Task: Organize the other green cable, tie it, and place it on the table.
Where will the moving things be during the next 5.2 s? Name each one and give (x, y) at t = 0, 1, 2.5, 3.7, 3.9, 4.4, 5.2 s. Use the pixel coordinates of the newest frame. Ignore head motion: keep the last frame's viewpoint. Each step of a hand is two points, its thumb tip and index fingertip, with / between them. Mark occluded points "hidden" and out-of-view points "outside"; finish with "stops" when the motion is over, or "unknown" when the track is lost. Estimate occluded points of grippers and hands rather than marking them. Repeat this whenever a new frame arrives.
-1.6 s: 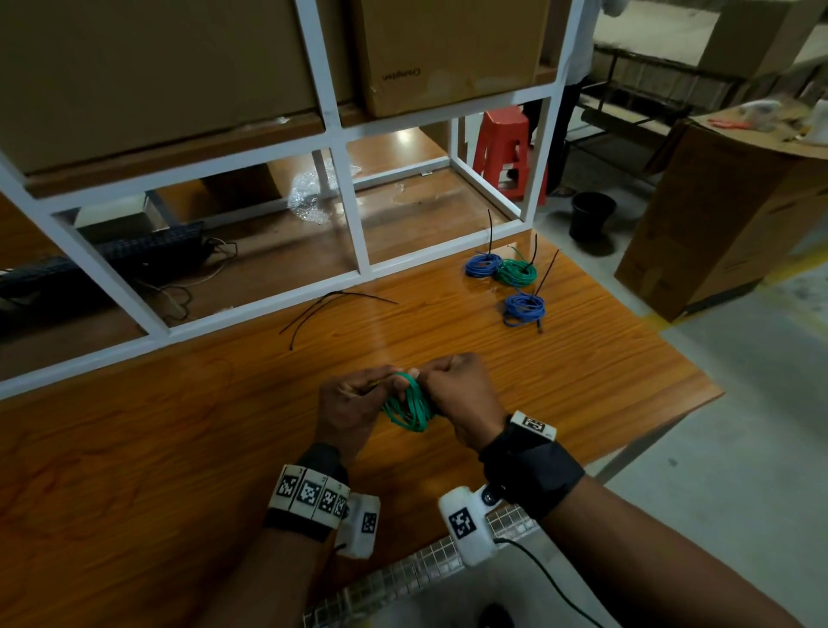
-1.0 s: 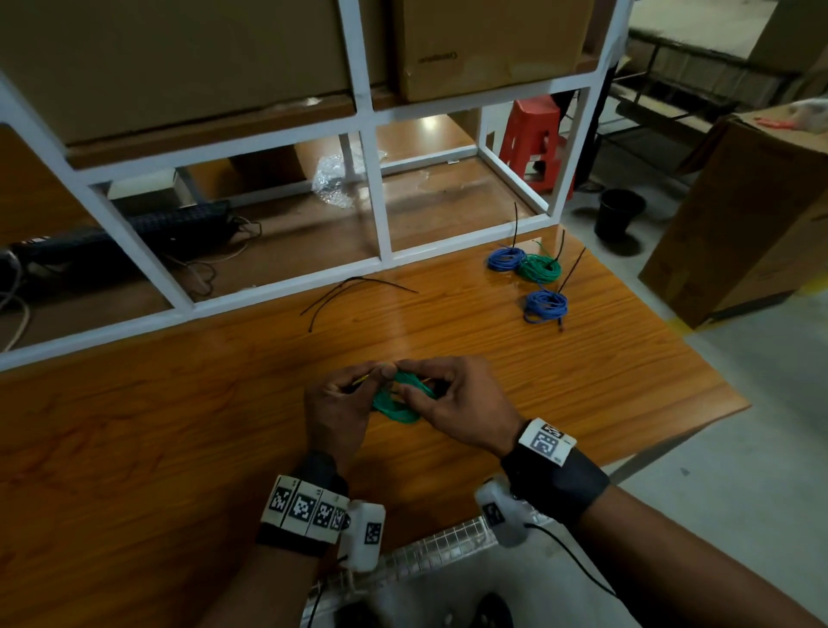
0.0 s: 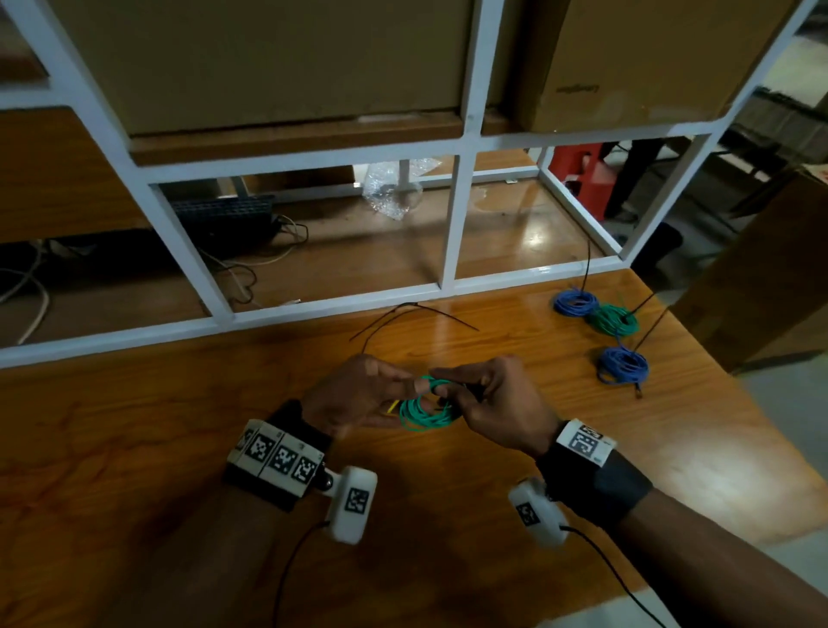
green cable coil: (428, 404) (367, 344) (422, 352) (437, 351) (447, 365) stops
black zip tie: (444, 313) (427, 304) (466, 363) (462, 369) (463, 356) (456, 364) (460, 364)
left hand: (432, 381)/(429, 390) (356, 335)/(348, 342) (413, 347)/(410, 343) (423, 339)/(416, 330) (444, 347)/(433, 333) (444, 349)/(436, 338) (445, 347)/(441, 334)
right hand: (448, 382)/(433, 367) (434, 318)/(442, 310) (457, 360)/(454, 366) (483, 362)/(493, 334) (468, 357)/(467, 337) (462, 362)/(456, 343) (468, 365)/(460, 347)

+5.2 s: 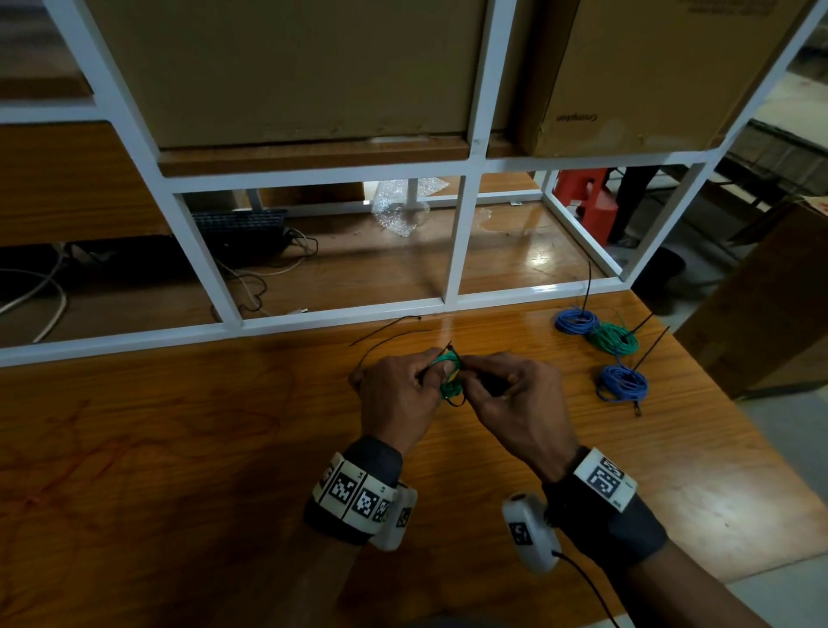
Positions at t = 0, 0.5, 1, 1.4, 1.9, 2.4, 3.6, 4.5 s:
green cable coil: (449, 375) (450, 378) (449, 379) (449, 378) (447, 376) (449, 377) (445, 383) (480, 394)
black zip tie: (461, 372) (466, 371) (462, 376) (463, 374) (462, 376) (464, 374) (453, 376) (486, 352)
left hand: (446, 355)/(443, 343) (444, 358)/(440, 348) (444, 360)/(441, 348) (441, 361)/(438, 348) (437, 357)/(433, 345) (439, 358)/(432, 346) (449, 369)/(446, 340) (474, 384)/(474, 361)
right hand: (468, 373)/(461, 355) (472, 371)/(469, 351) (469, 375)/(462, 347) (469, 375)/(464, 348) (469, 377)/(463, 352) (470, 377)/(466, 350) (465, 384)/(457, 359) (497, 324)/(497, 334)

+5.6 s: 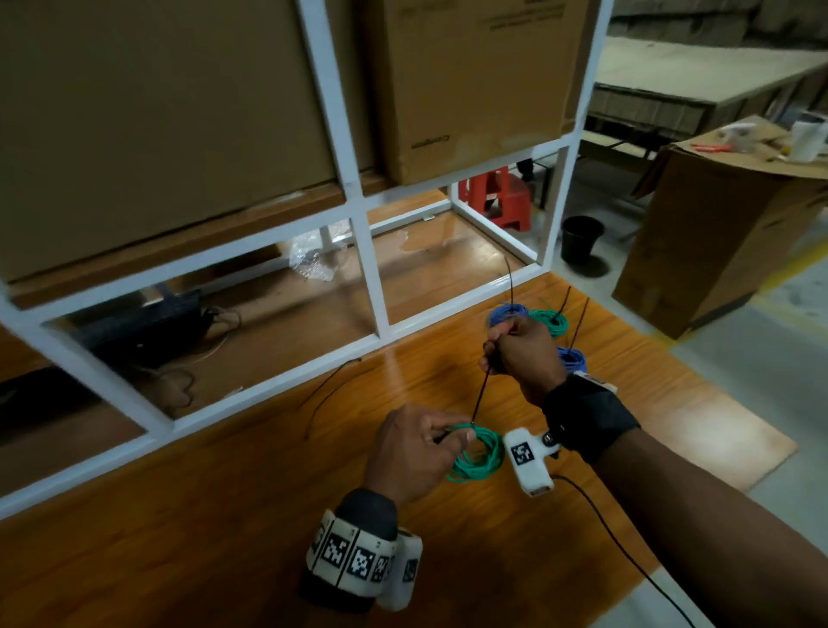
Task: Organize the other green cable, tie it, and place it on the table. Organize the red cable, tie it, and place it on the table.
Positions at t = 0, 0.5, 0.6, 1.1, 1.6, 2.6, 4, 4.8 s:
green cable coil: (475, 451) (547, 398) (572, 392) (620, 364) (619, 376) hidden hidden hidden
black zip tie: (481, 392) (538, 338) (565, 333) (634, 317) (612, 339) hidden hidden hidden
thin red cable: outside outside outside outside outside outside (211, 525) (164, 477)
left hand: (470, 428)/(468, 417) (519, 378)/(518, 378) (539, 369)/(537, 371) (521, 394)/(522, 392) (426, 475)/(429, 478) outside outside outside
right hand: (498, 336)/(495, 336) (541, 388)/(541, 394) (564, 389)/(559, 390) (619, 356)/(623, 374) (524, 426)/(525, 430) (168, 524)/(199, 583) (251, 446)/(255, 471) (143, 434)/(131, 446)

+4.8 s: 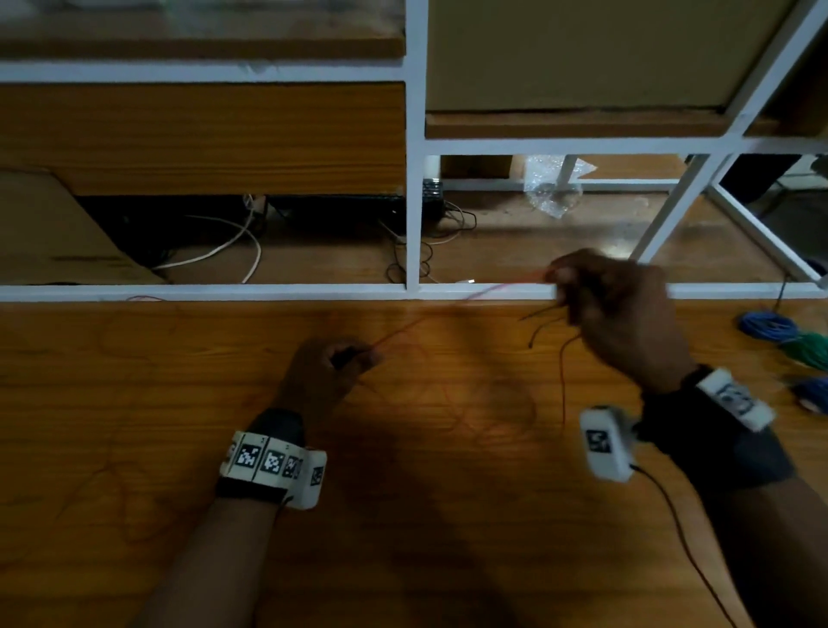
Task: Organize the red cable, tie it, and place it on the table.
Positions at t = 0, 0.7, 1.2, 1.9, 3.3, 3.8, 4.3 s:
thin red cable: (420, 324) (415, 365) (407, 372) (470, 367) (386, 353) (393, 347) (412, 408)
left hand: (378, 353)/(374, 360) (398, 361)/(407, 354) (315, 338)/(313, 348) (443, 371)/(438, 381) (356, 341)/(364, 343) (359, 361)/(359, 363) (355, 365)/(360, 365)
right hand: (571, 272)/(552, 278) (430, 354)/(438, 373) (558, 292)/(540, 299) (609, 287)/(588, 290) (483, 370)/(486, 328) (458, 294)/(453, 308) (509, 364)/(528, 310)

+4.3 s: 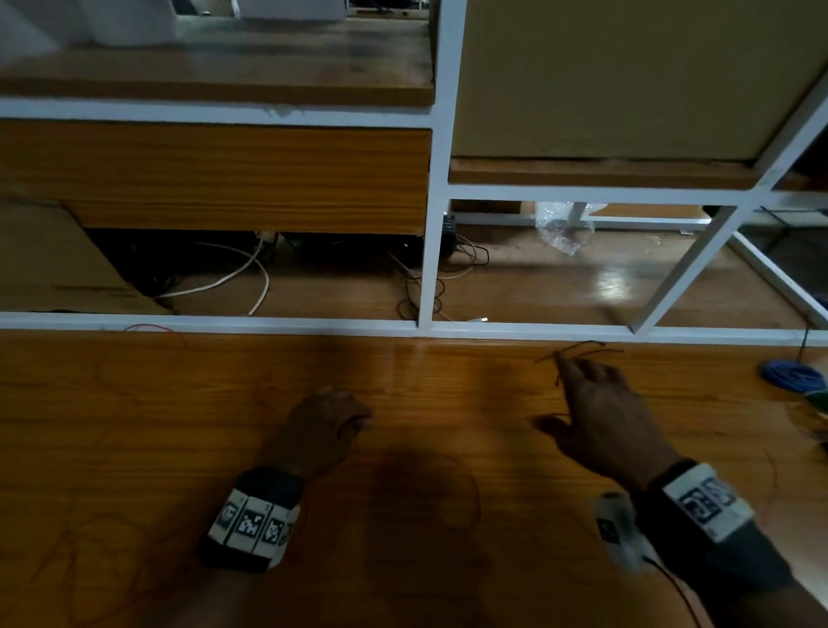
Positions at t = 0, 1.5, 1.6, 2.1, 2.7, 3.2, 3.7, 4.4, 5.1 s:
thin red cable: (420, 451) (399, 385) (430, 445) (457, 451) (471, 388) (446, 407) (436, 394) (435, 423) (397, 420)
left hand: (368, 416)/(373, 414) (343, 394)/(341, 388) (374, 411)/(373, 377) (434, 450)/(453, 431) (424, 412)/(430, 401) (446, 407)/(447, 411) (389, 397)/(386, 419) (414, 403)/(400, 424) (390, 409)/(387, 405)
right hand: (534, 421)/(552, 361) (524, 390)/(510, 394) (514, 397)/(500, 401) (516, 401)/(506, 407) (557, 388)/(544, 392) (467, 407)/(451, 406) (518, 372)/(496, 366) (462, 392)/(473, 416) (542, 414)/(528, 382)

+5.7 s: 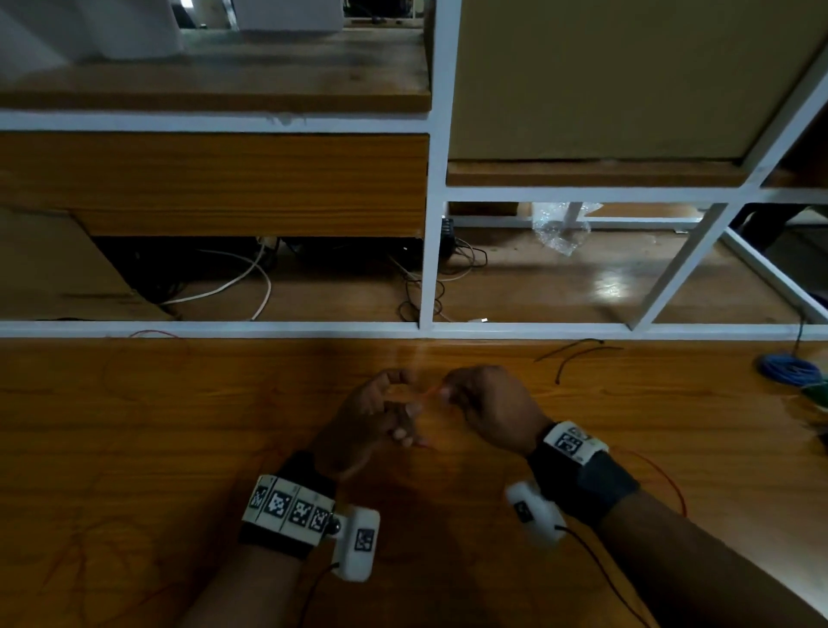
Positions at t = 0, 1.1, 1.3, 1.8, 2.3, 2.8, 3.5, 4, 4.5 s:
thin red cable: (427, 395) (460, 386) (476, 387) (451, 392) (440, 410) (456, 405) (401, 404) (437, 376) (445, 401)
left hand: (422, 411)/(420, 382) (401, 359)/(405, 368) (484, 387)/(485, 376) (420, 401)/(421, 406) (429, 391)/(441, 419) (424, 404)/(426, 427) (385, 387)/(390, 395) (380, 389)/(387, 398) (438, 389)/(448, 402)
right hand: (447, 391)/(447, 405) (521, 354)/(529, 378) (489, 362)/(493, 382) (525, 395)/(513, 378) (466, 401)/(457, 401) (492, 431)/(482, 399) (470, 418)/(485, 362) (501, 369)/(491, 381) (453, 408)/(446, 383)

